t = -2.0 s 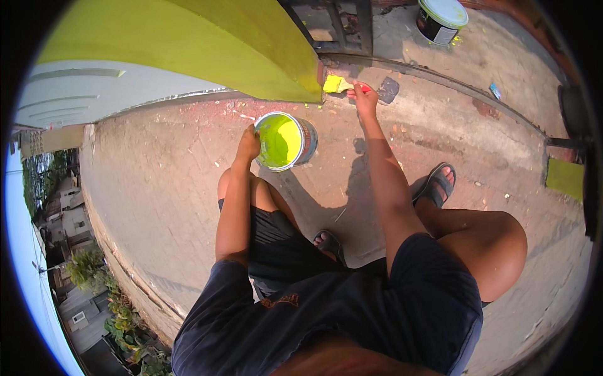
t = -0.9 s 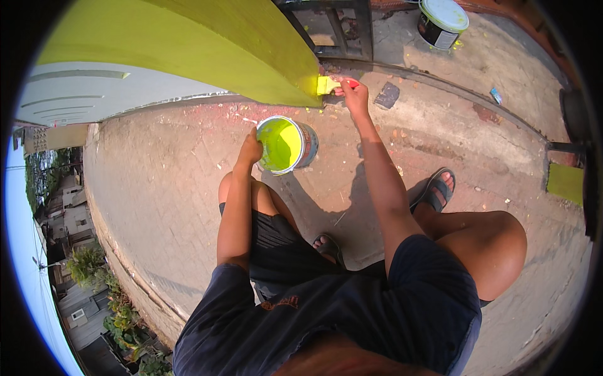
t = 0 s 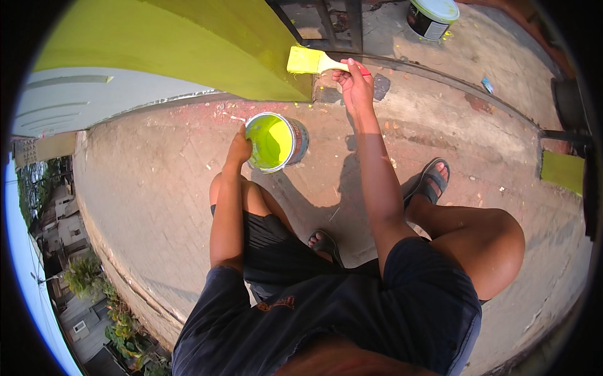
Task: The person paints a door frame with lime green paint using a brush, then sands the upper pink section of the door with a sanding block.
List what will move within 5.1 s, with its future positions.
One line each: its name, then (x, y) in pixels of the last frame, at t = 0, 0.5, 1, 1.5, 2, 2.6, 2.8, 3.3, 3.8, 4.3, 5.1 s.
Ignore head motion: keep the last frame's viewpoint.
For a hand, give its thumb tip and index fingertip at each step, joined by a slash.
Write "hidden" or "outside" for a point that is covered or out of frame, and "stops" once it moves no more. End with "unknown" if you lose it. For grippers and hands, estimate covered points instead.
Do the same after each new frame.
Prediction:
paintbrush with red-tipped handle: (323, 63) (332, 77) (317, 50) (330, 65) (311, 28) (311, 31) (317, 56) (320, 56) (335, 92) (325, 59) (325, 60)
right hand: (346, 63)/(338, 62) (337, 71)/(336, 72) (338, 46)/(331, 48) (335, 56)/(334, 59) (339, 25)/(329, 26) (336, 31)/(328, 32) (340, 54)/(331, 55) (343, 53)/(336, 53) (347, 83)/(343, 85) (332, 51)/(330, 53) (328, 52)/(327, 55)

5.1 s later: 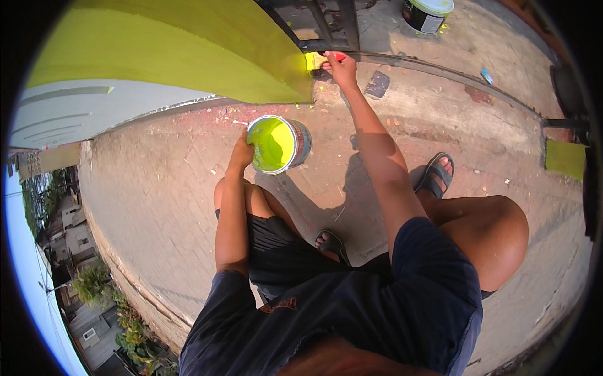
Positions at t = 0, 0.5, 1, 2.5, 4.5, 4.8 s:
small bucket of lime green paint: (277, 144) (276, 145) (276, 145) (280, 141) (249, 333) (233, 321)
paintbrush with red-tipped handle: (322, 60) (333, 81) (319, 68) hidden (272, 41) (216, 16)
left hand: (250, 143)/(246, 124) (250, 143)/(245, 126) (251, 143)/(247, 126) (255, 142)/(248, 126) (214, 345)/(212, 331) (203, 352)/(202, 336)
right hand: (325, 52)/(324, 55) (338, 75)/(336, 77) (342, 64)/(334, 65) outside (296, 15)/(286, 25) (227, 1)/(229, 10)

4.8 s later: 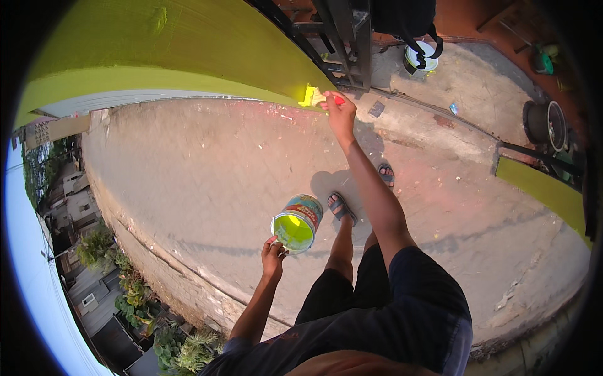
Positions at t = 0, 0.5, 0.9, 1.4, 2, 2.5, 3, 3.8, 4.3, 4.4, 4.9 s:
small bucket of lime green paint: (297, 225) (287, 232) (289, 234) (291, 225) (295, 247) (300, 247) (305, 237) (299, 247) (294, 237) (293, 235) (276, 234)
paintbrush with red-tipped handle: (319, 97) (233, 20) (327, 71) outside (333, 85) (261, 3) (348, 90) (337, 90) outside hidden outside
left hand: (277, 244)/(276, 237) (267, 243)/(266, 237) (265, 244)/(265, 239) (267, 234)/(268, 228) (265, 266)/(267, 259) (274, 261)/(275, 255) (276, 271)/(276, 262) (274, 270)/(275, 263) (270, 250)/(270, 239) (265, 243)/(266, 232) (244, 228)/(250, 212)
right hand: (326, 94)/(323, 94) (294, 9)/(278, 16) (335, 67)/(332, 68) outside (336, 79)/(337, 81) outside/(301, 3) (353, 87)/(352, 87) (350, 83)/(346, 84) outside unknown

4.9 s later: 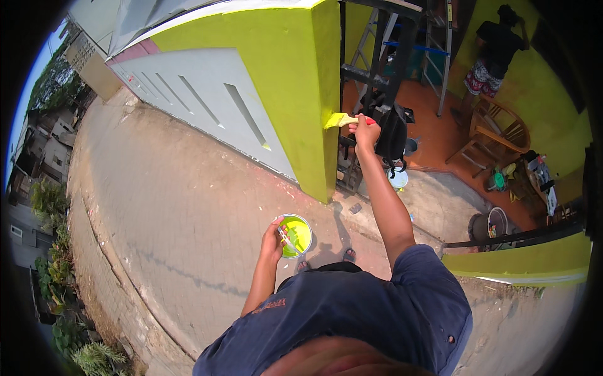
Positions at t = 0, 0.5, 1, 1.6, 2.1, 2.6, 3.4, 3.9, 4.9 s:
small bucket of lime green paint: (293, 235) (286, 233) (283, 244) (288, 235) (289, 242) (323, 245) (444, 210) (488, 163) (517, 112)
paintbrush with red-tipped handle: (346, 120) (357, 36) (387, 14) (352, 104) (361, 134) (406, 253) (472, 266) (492, 226) (517, 167)
left hand: (277, 223)/(282, 217) (273, 216)/(280, 209) (271, 221)/(278, 215) (274, 221)/(280, 212) (289, 227)/(297, 218) (329, 232)/(336, 231) (440, 175)/(441, 178) (480, 144)/(481, 150) (511, 95)/(510, 98)
right hand: (362, 113)/(356, 115) (382, 45)/(375, 44) (396, 15)/(387, 14) (369, 96)/(363, 100) (376, 147)/(371, 145) (406, 267)/(404, 262) (470, 278)/(468, 275) (488, 239)/(486, 235) (518, 177)/(515, 174)

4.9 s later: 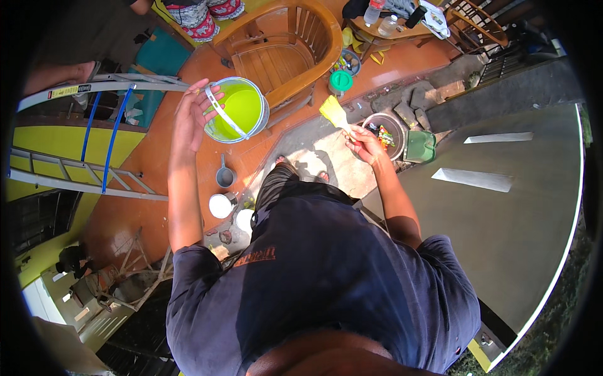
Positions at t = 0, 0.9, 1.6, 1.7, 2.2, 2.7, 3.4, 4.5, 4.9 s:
small bucket of lime green paint: (236, 110) (262, 66) stops
paintbrush with red-tipped handle: (339, 119) (319, 63) (324, 41) (315, 39) (264, 57) (254, 72) stops
left hand: (194, 90)/(207, 81) (257, 59)/(261, 60) (251, 72)/(252, 72) (252, 76)/(253, 78) (260, 94)/(260, 95) (263, 105)/(262, 106) (256, 146)/(252, 140) (270, 349)/(49, 255) (246, 313)/(128, 210)
right hand: (353, 133)/(345, 126) (336, 87)/(332, 84) (346, 63)/(341, 64) (339, 59)/(335, 61) (280, 69)/(280, 64) (270, 83)/(271, 78) (272, 76)/(274, 65) (259, 132)/(243, 131) (239, 177)/(225, 177)

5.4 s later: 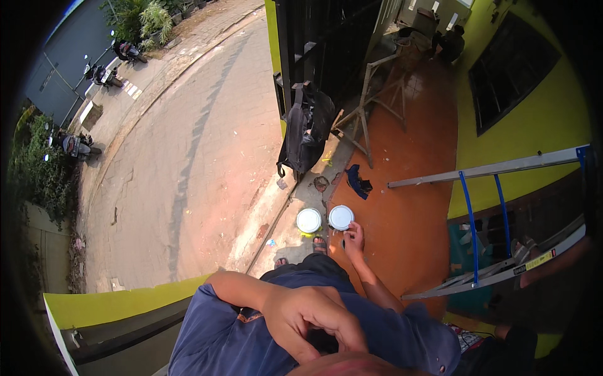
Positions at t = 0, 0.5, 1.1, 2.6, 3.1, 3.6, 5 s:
torn sheet of gray sandpaper: hidden hidden hidden (319, 109) (257, 172) (228, 158) (213, 253)
small square of dark sandpaper: (282, 184) hidden hidden hidden hidden hidden (294, 190)
black backpack: (307, 130) (305, 129) (309, 123) (315, 119) (312, 129) (288, 125) hidden
left hand: (306, 362)/(345, 361) (302, 173)/(306, 170) (331, 138)/(328, 129) (315, 110)/(313, 109) (253, 177)/(256, 177) (216, 163)/(221, 164) (212, 255)/(213, 256)
right hand: (343, 231)/(349, 221) (306, 115)/(316, 111) (335, 119)/(336, 113) (346, 116)/(350, 111) (349, 119)/(352, 113) (313, 118)/(314, 113) (291, 193)/(296, 190)

